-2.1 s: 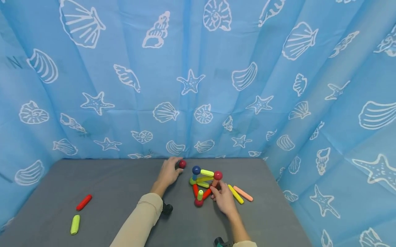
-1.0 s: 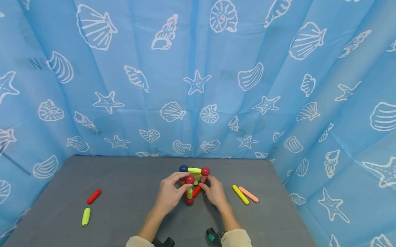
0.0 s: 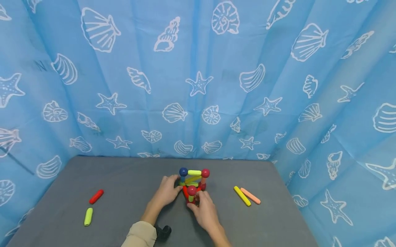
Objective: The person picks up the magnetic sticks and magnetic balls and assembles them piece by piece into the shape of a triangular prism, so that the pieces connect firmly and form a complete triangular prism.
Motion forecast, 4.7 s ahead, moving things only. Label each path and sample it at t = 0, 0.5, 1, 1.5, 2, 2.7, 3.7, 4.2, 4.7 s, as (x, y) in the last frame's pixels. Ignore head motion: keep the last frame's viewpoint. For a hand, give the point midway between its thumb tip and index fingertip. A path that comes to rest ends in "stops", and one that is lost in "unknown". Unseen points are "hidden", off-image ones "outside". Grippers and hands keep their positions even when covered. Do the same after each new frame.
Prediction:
red magnetic ball: (192, 190) (202, 186) stops
long yellow magnetic stick: (242, 196) (242, 196) (237, 190) (227, 196) (202, 169) (186, 189) (190, 189) stops
short lime-green magnetic stick: (88, 217) (88, 217) (88, 217) (88, 217) (88, 217) (88, 217) (88, 217) (88, 217) (103, 208)
left hand: (186, 182) (184, 196) (184, 197) (184, 197) (184, 197) (184, 196) (181, 196) (103, 204) (109, 209)
right hand: (194, 201) (205, 195) (227, 199) (230, 195) (204, 168) (188, 190) (199, 194) stops

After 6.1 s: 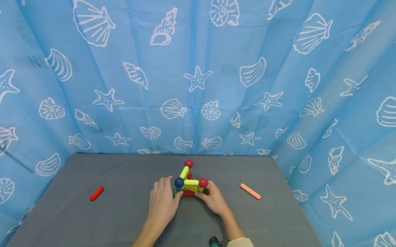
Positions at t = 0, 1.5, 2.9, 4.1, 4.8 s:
long peach magnetic stick: (251, 191) (246, 188) (189, 180) (190, 187) (191, 188)
left hand: (184, 186) (183, 192) (183, 191) (183, 192) (162, 183)
right hand: (199, 191) (249, 189) (192, 182) (200, 184) (200, 192)

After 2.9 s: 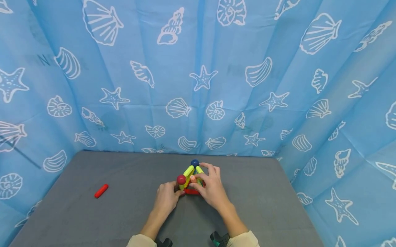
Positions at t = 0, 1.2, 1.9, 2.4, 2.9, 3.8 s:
long peach magnetic stick: (193, 179) (193, 186) stops
short red magnetic stick: (101, 191) (101, 191) (101, 191) (101, 191) (108, 185) hidden
left hand: (186, 190) (187, 191) (166, 182) (97, 186) (115, 184) unknown
right hand: (196, 182) (204, 183) (203, 192) stops

